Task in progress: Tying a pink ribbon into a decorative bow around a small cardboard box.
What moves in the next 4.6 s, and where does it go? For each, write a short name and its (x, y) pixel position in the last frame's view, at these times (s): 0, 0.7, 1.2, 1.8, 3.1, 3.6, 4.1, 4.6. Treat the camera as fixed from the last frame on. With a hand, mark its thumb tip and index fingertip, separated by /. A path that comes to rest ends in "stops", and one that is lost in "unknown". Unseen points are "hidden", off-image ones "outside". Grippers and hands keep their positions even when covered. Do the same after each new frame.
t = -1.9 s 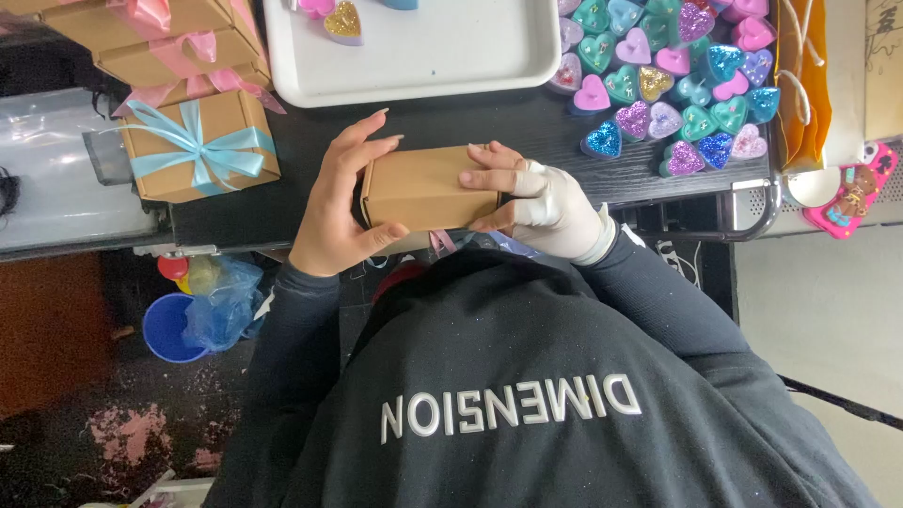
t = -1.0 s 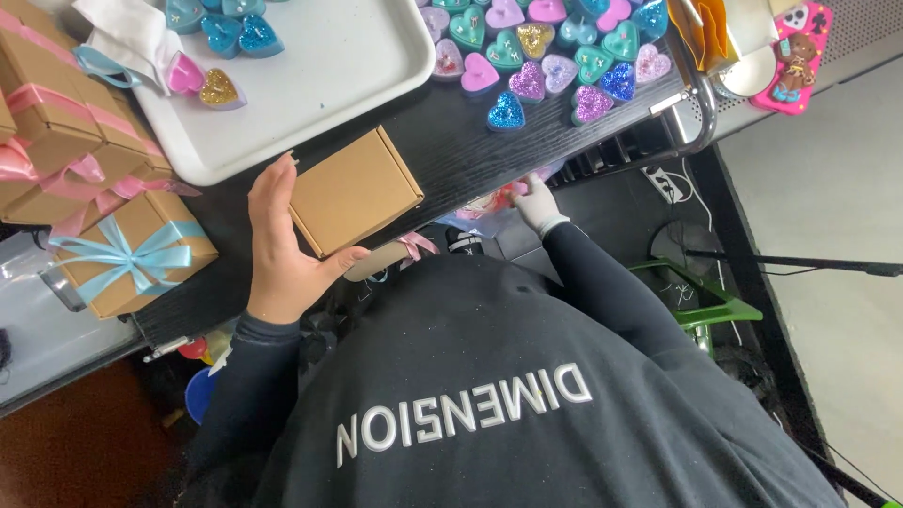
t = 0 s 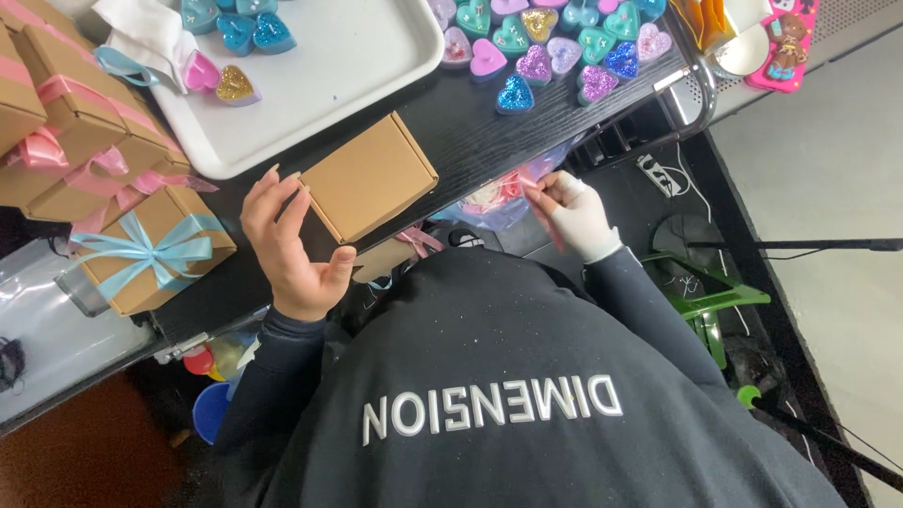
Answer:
small brown cardboard box: (367, 179) (367, 179) (367, 179) (367, 179) (367, 179) (373, 170) (342, 165) (354, 191)
pink satin ribbon: (523, 183) (454, 241) (325, 223) (376, 259) (373, 266) (334, 278) (354, 243) (292, 250)
left hand: (357, 246)/(305, 191) (446, 222)/(458, 207) (173, 256)/(143, 233) (265, 309)/(299, 314) (230, 274)/(306, 228) (248, 273)/(327, 227) (336, 207)/(351, 165) (325, 203)/(351, 149)
right hand: (532, 193)/(534, 192) (502, 263)/(506, 205) (531, 215)/(526, 211) (483, 221)/(475, 190) (508, 235)/(490, 204) (423, 205)/(357, 112) (379, 233)/(367, 100) (440, 171)/(358, 110)

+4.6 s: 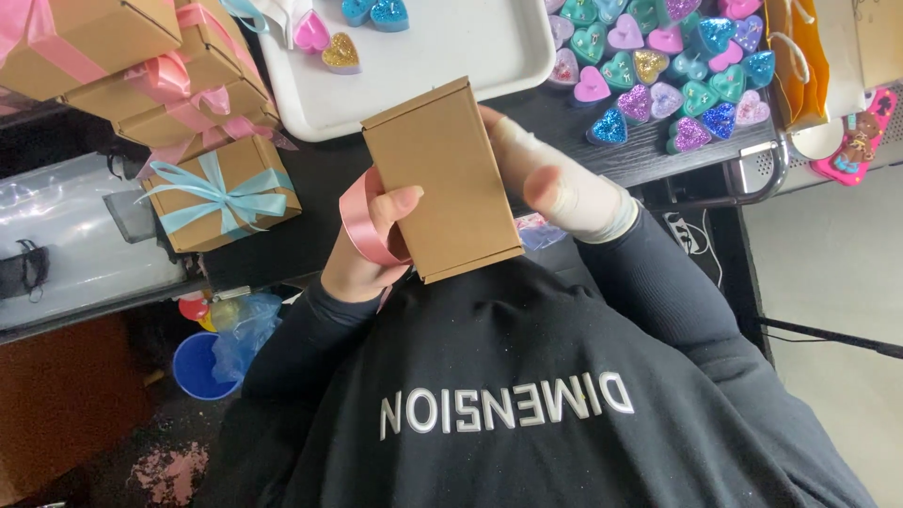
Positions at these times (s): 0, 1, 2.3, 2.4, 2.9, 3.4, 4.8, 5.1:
small brown cardboard box: (443, 181) (480, 186) (437, 174) (435, 173) (437, 172) (436, 173) stops
pink satin ribbon: (360, 222) (428, 198) (494, 163) (498, 166) (508, 159) (519, 167) (506, 146) (542, 203)
left hand: (410, 185)/(437, 140) (426, 162)/(441, 138) (476, 168)/(452, 102) (476, 169)/(455, 105) (499, 190)/(471, 116) (501, 196)/(474, 121) (481, 169)/(468, 108) (466, 171)/(472, 117)
right hand: (553, 183)/(457, 106) (495, 189)/(516, 99) (475, 233)/(463, 126) (487, 204)/(472, 146) (548, 136)/(516, 137) (563, 147)/(538, 140) (509, 120)/(500, 91) (787, 345)/(757, 337)

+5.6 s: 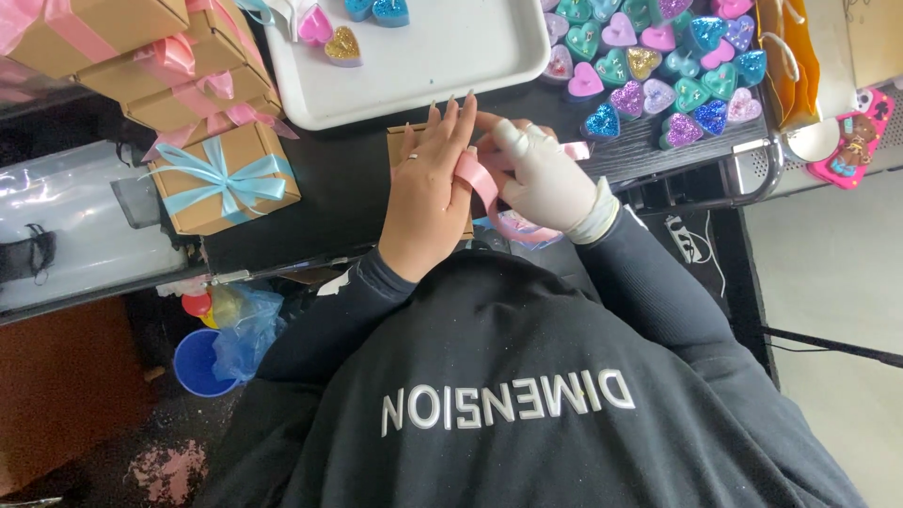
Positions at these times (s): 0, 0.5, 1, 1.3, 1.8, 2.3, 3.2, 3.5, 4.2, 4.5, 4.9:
small brown cardboard box: (433, 178) (437, 182) (437, 183) (439, 183) (437, 189) (463, 185) (479, 185) (477, 183) (481, 177) (487, 178) (492, 180)
pink satin ribbon: (480, 181) (475, 179) (445, 192) (422, 185) (414, 172) (450, 165) (456, 170) (453, 169) (460, 178) stops
left hand: (469, 160)/(469, 96) (464, 169)/(481, 100) (453, 174)/(458, 111) (416, 174)/(419, 108) (388, 157)/(396, 99) (429, 143)/(435, 92) (427, 151)/(429, 114) (429, 154)/(429, 116) (444, 167)/(447, 136) (447, 179)/(440, 172) (455, 192)/(441, 183)
right hand: (502, 166)/(472, 120) (480, 159)/(478, 120) (458, 213)/(458, 142) (446, 215)/(456, 125) (464, 222)/(464, 108) (488, 208)/(528, 134) (515, 139)/(517, 147) (508, 124)/(511, 148) (518, 148)/(516, 154) (494, 136)/(503, 139) (467, 119)/(485, 140)

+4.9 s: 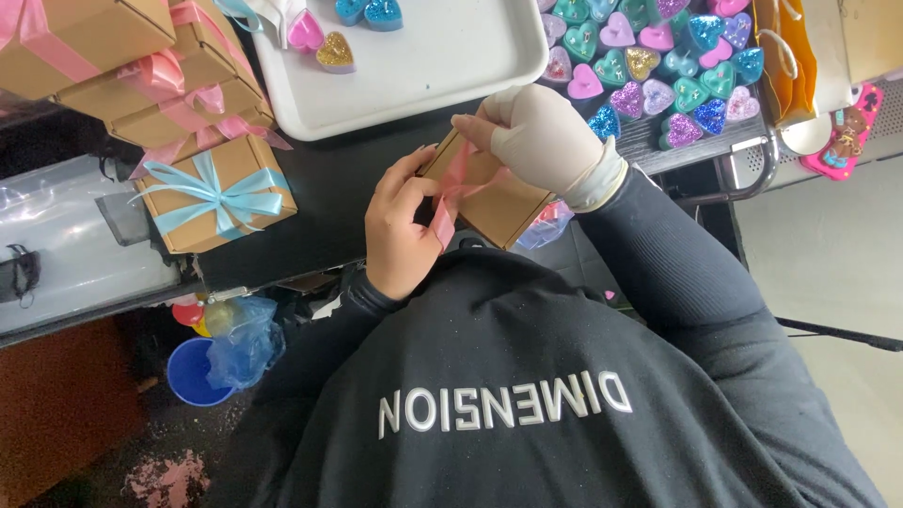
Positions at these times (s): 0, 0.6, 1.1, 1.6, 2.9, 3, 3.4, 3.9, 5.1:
small brown cardboard box: (487, 186) (484, 183) (477, 166) stops
pink satin ribbon: (454, 188) (471, 194) (471, 184) (468, 182) (465, 186) (468, 184) (481, 185) (479, 186) (474, 183)
left hand: (450, 198)/(436, 190) (454, 191)/(432, 190) (450, 195)/(432, 199) (449, 193)/(431, 197) (460, 201)/(447, 196) (460, 198)/(447, 195) (462, 197)/(447, 196) (449, 185)/(438, 177) (414, 161)/(405, 176)
right hand: (461, 126)/(479, 147) (517, 222)/(529, 237) (526, 151)/(531, 171) (525, 178)/(524, 157) (463, 155)/(501, 141) (472, 135)/(504, 130) (512, 164)/(553, 153) (538, 168)/(564, 145) (536, 174)/(547, 176)

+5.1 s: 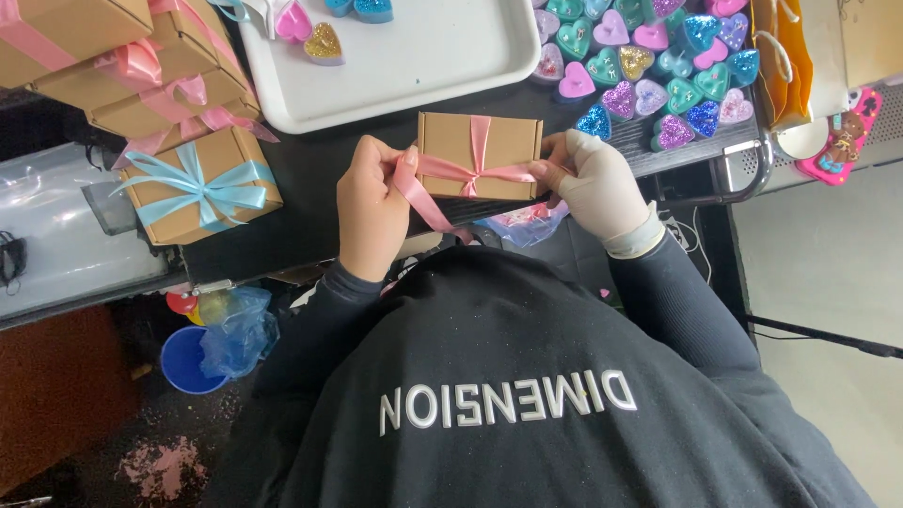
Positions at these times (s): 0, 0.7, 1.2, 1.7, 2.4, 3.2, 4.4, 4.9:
small brown cardboard box: (478, 157) (504, 152) (474, 132) (470, 109) (496, 120) (444, 175) (451, 169) (456, 162)
pink satin ribbon: (471, 175) (493, 168) (497, 136) (494, 121) (514, 143) (442, 194) (465, 180) (495, 171)
left hand: (410, 152)/(401, 167) (380, 154)/(383, 167) (450, 171)/(462, 162) (492, 189)/(503, 203) (403, 188)/(393, 148) (399, 181)/(403, 150) (459, 195)/(459, 170) (476, 194)/(472, 172)
right hand: (535, 166)/(546, 168) (576, 148)/(594, 157) (540, 150)/(501, 140) (544, 135)/(510, 123) (574, 135)/(542, 122) (508, 178)/(487, 179) (498, 181)/(531, 171) (525, 145)/(530, 155)

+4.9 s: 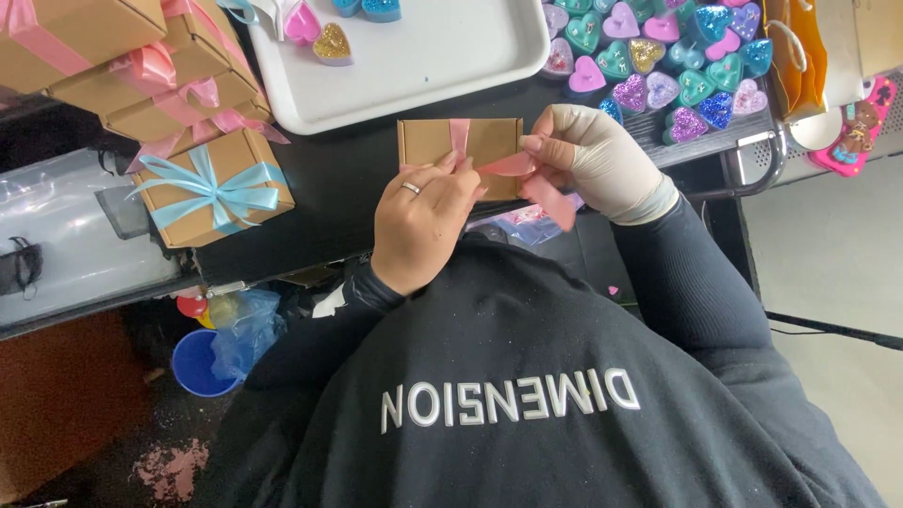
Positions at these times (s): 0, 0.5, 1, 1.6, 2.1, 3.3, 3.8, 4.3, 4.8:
pink satin ribbon: (499, 168) (494, 169) (486, 177) (489, 170) (487, 169) (490, 170) (488, 176) (489, 181) (487, 186)
left hand: (480, 192)/(476, 169) (490, 189)/(480, 173) (474, 178)/(458, 170) (475, 177)/(463, 168) (477, 176)/(461, 169) (471, 161)/(461, 162) (468, 162)/(458, 163) (472, 166)/(457, 168) (469, 165)/(453, 173)
right hand: (530, 142)/(534, 152) (525, 136)/(526, 151) (538, 160)/(556, 166) (557, 134)/(545, 148) (533, 180)/(536, 164) (522, 194)/(539, 176) (522, 212)/(522, 182) (521, 202)/(510, 189) (517, 218)/(527, 199)

